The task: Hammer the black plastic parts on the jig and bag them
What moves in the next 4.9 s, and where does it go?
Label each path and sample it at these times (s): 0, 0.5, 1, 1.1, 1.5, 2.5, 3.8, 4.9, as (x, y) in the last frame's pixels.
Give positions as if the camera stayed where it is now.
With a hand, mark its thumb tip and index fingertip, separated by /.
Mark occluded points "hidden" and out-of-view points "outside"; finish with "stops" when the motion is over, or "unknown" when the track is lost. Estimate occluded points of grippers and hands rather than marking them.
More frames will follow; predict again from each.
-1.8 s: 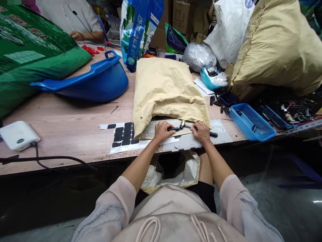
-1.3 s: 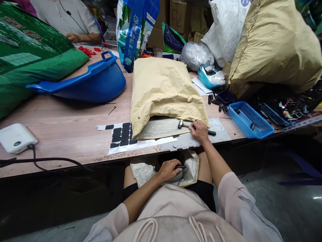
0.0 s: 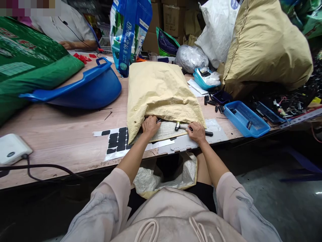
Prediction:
black plastic part: (158, 121) (170, 130) (170, 130) (169, 130) (170, 130) (178, 142) hidden hidden
left hand: (160, 123)/(158, 122) (172, 132)/(171, 130) (172, 132)/(171, 130) (172, 132)/(171, 130) (173, 133)/(171, 131) (178, 144)/(178, 143) (155, 125)/(156, 121) (162, 131)/(162, 129)
right hand: (187, 129)/(188, 129) (188, 126)/(188, 127) (186, 127)/(186, 129) (185, 128)/(185, 130) (181, 128)/(181, 130) (187, 128)/(188, 128) stops

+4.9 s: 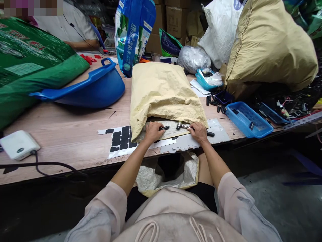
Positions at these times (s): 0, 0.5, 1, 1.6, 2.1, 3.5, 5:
black plastic part: (164, 128) (170, 131) (170, 130) (171, 130) (171, 130) hidden hidden
left hand: (164, 130)/(164, 129) (172, 132)/(171, 129) (172, 131)/(172, 129) (172, 132)/(172, 129) (172, 132)/(172, 130) (169, 126)/(170, 126) (170, 125)/(171, 122)

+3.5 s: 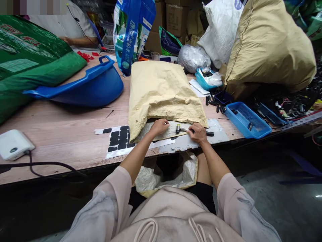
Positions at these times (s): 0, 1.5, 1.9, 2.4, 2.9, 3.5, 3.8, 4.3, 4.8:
small hammer with black handle: (189, 130) (189, 131) (190, 131) (186, 128) (182, 128) (188, 129) stops
black plastic part: hidden (170, 123) (169, 129) (170, 129) (170, 128) (171, 131) (171, 133) (183, 166) hidden
left hand: (168, 126)/(169, 126) (169, 124)/(170, 122) (169, 131)/(170, 128) (170, 131)/(170, 128) (170, 132)/(170, 128) (170, 134)/(170, 131) (170, 136)/(170, 133) (180, 167)/(183, 164) (172, 171)/(175, 168)
right hand: (188, 130)/(188, 131) (187, 131)/(188, 131) (188, 130)/(189, 131) (184, 127)/(184, 129) (179, 127)/(180, 129) (186, 127)/(187, 129) stops

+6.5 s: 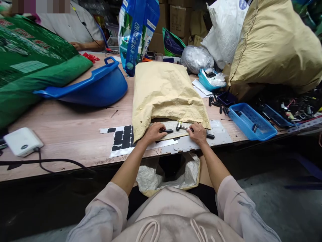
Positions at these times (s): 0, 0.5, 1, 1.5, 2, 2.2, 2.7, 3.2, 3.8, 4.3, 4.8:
black plastic part: (167, 131) (174, 130) (174, 130) (173, 130) (174, 131) (174, 132) (180, 147) hidden hidden hidden hidden
left hand: (166, 133)/(165, 131) (175, 133)/(174, 131) (175, 133)/(174, 130) (175, 133)/(174, 131) (175, 134)/(174, 132) (174, 135)/(174, 132) (181, 149)/(180, 147) (175, 169)/(174, 168) (178, 163)/(176, 166) (154, 119)/(154, 116) unknown

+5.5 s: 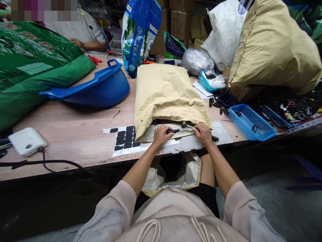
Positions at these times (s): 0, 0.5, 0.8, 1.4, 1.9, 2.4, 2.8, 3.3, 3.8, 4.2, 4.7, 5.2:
small hammer with black handle: (195, 130) (190, 134) (189, 133) (192, 129) (191, 130) (191, 130) (191, 130) (191, 130) (192, 130) (192, 130) (192, 134) (189, 133)
black plastic part: (173, 131) (174, 132) (174, 132) (175, 133) (174, 136) (180, 168) hidden hidden hidden hidden hidden hidden
left hand: (172, 133)/(172, 131) (174, 133)/(174, 131) (175, 133)/(174, 131) (175, 135)/(175, 133) (174, 139)/(174, 136) (179, 171)/(180, 168) (181, 172)/(182, 169) (162, 122)/(161, 120) (174, 134)/(174, 132) (176, 135)/(175, 132) stops
right hand: (193, 128)/(192, 130) (187, 132)/(186, 135) (186, 131)/(186, 133) (189, 128)/(190, 130) (189, 129)/(190, 130) (189, 129)/(190, 130) (189, 129)/(190, 130) (189, 129)/(190, 130) (189, 128)/(190, 130) (190, 127)/(190, 130) (189, 131)/(189, 134) (185, 130)/(185, 133)

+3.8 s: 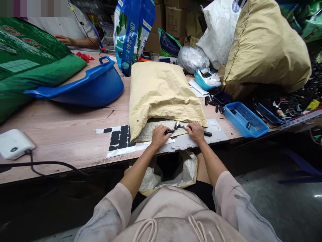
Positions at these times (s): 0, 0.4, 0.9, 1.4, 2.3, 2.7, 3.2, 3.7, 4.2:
black plastic part: (170, 132) (171, 132) (171, 132) (171, 131) (171, 136) (180, 168) hidden hidden hidden
left hand: (170, 133)/(170, 131) (172, 134)/(171, 131) (173, 133)/(173, 131) (173, 134)/(172, 132) (173, 138)/(172, 135) (180, 171)/(181, 168) (170, 173)/(173, 169) (171, 138)/(171, 140) (177, 116)/(180, 108)

